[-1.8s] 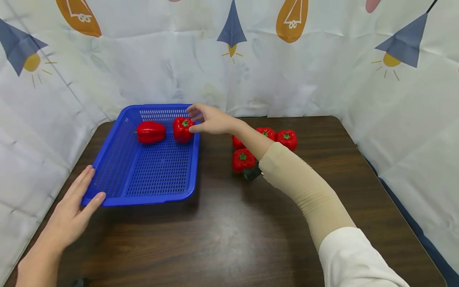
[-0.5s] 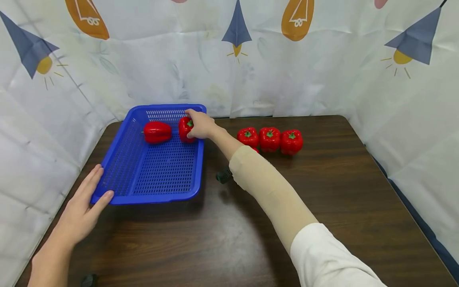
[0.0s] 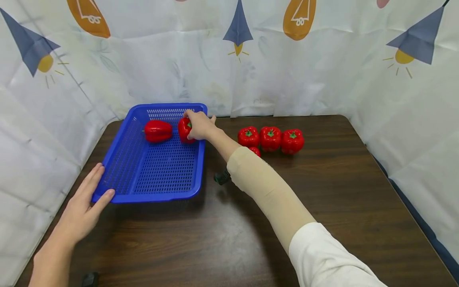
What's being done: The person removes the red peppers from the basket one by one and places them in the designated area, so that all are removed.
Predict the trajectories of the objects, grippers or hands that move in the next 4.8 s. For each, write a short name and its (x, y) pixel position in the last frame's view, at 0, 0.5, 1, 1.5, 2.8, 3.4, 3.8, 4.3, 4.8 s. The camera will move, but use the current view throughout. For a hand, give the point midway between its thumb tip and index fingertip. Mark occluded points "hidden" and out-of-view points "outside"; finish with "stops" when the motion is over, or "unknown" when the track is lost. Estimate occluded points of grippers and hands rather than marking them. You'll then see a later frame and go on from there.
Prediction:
red bell pepper: (186, 130) (184, 132) (184, 119) (194, 120) (276, 141) (276, 156) stops
right hand: (177, 126) (171, 127) (171, 116) (180, 115) (267, 137) (268, 155) (269, 157) (271, 157) (268, 134)

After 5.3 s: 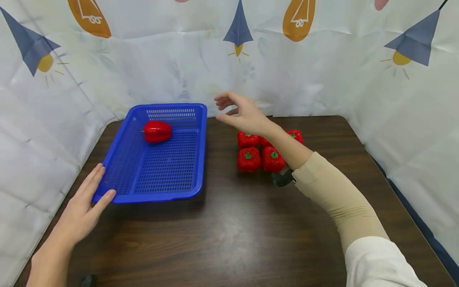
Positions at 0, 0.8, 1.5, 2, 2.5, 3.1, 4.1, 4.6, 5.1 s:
red bell pepper: (158, 132) (158, 132) (157, 136) (153, 136) (155, 147) (158, 146) (152, 122) (214, 133) (291, 142)
right hand: (207, 107) (151, 111) (151, 133) (143, 133) (141, 142) (144, 144) (145, 120) (209, 131) (285, 142)

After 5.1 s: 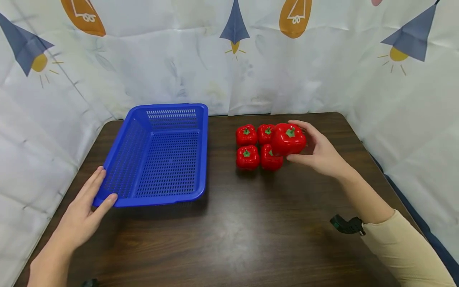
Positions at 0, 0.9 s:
red bell pepper: (288, 140) (299, 161)
left hand: (98, 184) (112, 182)
right hand: (282, 140) (294, 161)

